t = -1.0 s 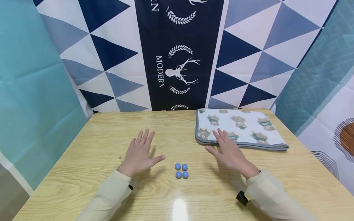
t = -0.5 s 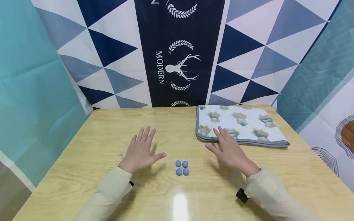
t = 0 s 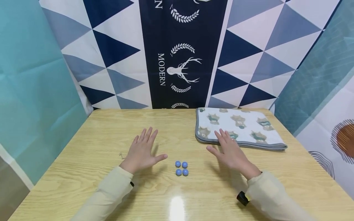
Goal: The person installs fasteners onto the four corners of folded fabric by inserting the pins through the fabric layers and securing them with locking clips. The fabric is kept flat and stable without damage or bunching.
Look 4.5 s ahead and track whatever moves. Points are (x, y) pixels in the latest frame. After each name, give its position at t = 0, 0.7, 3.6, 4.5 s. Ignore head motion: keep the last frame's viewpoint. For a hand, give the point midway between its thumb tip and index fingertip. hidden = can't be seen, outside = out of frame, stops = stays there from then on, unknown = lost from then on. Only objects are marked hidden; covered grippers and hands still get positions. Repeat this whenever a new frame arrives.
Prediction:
folded bear-print fabric with gray trim: (239, 128) (239, 128) (238, 128) (229, 128)

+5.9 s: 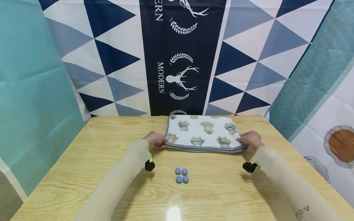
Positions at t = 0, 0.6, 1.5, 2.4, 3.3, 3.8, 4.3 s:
folded bear-print fabric with gray trim: (204, 133) (193, 134) (185, 135) (179, 135) stops
left hand: (172, 141) (162, 144) (152, 145) (146, 147) (135, 158) (132, 164) (135, 160)
right hand: (245, 139) (234, 139) (225, 139) (220, 140) (174, 135) (150, 152) (151, 146)

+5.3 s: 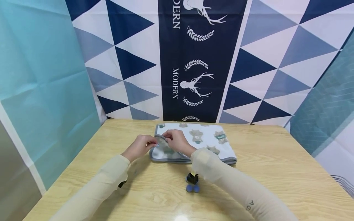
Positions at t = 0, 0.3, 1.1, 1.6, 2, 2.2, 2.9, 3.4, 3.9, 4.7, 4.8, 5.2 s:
round blue locking clip: (188, 179) (188, 179) (188, 179) (188, 179) (188, 179) (188, 179) (187, 175) (176, 150) (166, 132) stops
left hand: (163, 145) (163, 143) (165, 136) (166, 137) (163, 139) (162, 139) (160, 140) (160, 140) (163, 139) stops
right hand: (170, 138) (169, 138) (168, 136) (169, 138) (181, 141) (185, 145) (189, 177) (179, 150) (170, 132) stops

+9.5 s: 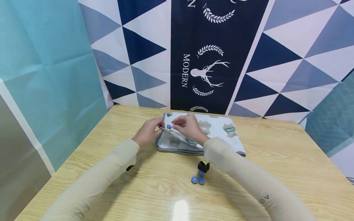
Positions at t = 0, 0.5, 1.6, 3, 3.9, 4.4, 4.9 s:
fastener pin with pale blue head: hidden hidden hidden (153, 147) (161, 137) (166, 132) (162, 130)
left hand: (170, 128) (167, 129) (150, 162) (159, 148) (166, 137) (171, 134) (171, 129)
right hand: (177, 126) (180, 130) (212, 112) (168, 148) (176, 127) stops

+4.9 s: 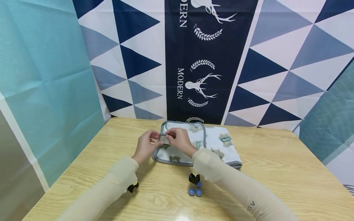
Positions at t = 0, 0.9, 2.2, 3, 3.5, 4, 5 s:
round blue locking clip: (199, 185) (199, 185) (198, 184) (179, 144) (172, 135) stops
right hand: (171, 136) (170, 138) (203, 184) (183, 146) (177, 135) stops

